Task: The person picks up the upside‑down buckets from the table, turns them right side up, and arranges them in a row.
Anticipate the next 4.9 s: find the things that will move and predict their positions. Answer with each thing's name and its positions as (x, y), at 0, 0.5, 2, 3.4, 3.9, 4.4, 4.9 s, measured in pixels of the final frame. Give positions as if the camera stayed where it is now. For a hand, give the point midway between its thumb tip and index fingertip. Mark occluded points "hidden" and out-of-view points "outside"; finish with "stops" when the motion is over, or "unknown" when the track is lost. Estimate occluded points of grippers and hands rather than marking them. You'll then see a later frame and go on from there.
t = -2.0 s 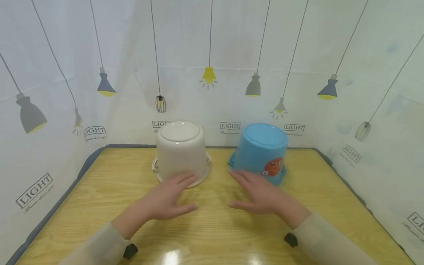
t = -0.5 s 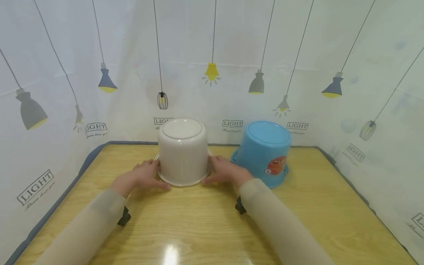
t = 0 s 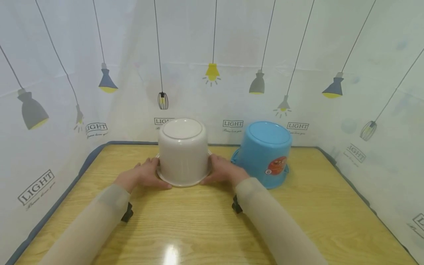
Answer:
white plastic bucket: (184, 152) (183, 153) (180, 144) (180, 131) (180, 132) (180, 132) (181, 136)
left hand: (170, 169) (168, 170) (162, 161) (156, 146) (154, 142) stops
right hand: (205, 167) (204, 168) (203, 161) (210, 146) (212, 144) stops

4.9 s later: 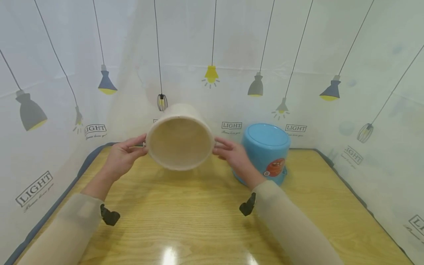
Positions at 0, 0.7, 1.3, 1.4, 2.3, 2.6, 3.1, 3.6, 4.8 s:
white plastic bucket: (180, 138) (180, 143) (180, 142) (180, 141) (182, 139) (181, 139) (178, 143) stops
left hand: (152, 141) (153, 141) (153, 140) (153, 139) (152, 127) stops
right hand: (212, 143) (212, 142) (214, 138) (214, 137) (216, 129) (215, 127) (211, 127) (209, 127) (208, 123)

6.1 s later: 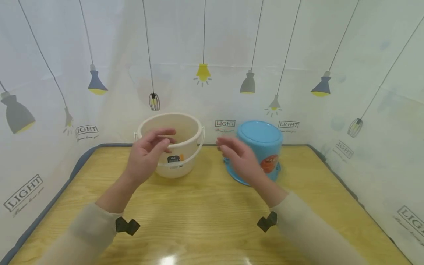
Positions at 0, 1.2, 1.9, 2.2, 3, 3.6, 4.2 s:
left hand: (174, 136) (234, 172) (231, 166) stops
right hand: (219, 142) (278, 171) (274, 173) (272, 172) stops

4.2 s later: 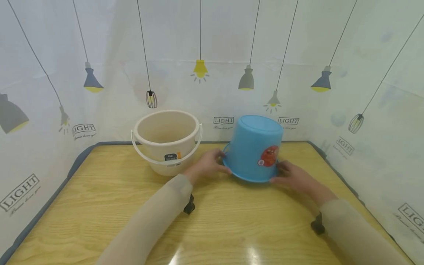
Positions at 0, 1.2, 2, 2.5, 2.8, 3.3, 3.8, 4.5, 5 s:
blue plastic bucket: (254, 149) (253, 141) (253, 134) (253, 139) (254, 142) (256, 147) stops
left hand: (229, 162) (228, 154) (225, 151) (224, 149) (225, 148) (225, 147) (224, 145) (224, 144) (224, 140)
right hand: (270, 168) (272, 162) (276, 157) (278, 153) (281, 151) (283, 148) (282, 148) (283, 146) (283, 144)

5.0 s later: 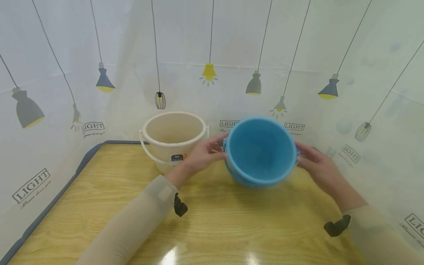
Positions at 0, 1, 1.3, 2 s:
left hand: (230, 143) (230, 133) (231, 128) (228, 126)
right hand: (289, 149) (291, 134) (288, 132) (280, 132)

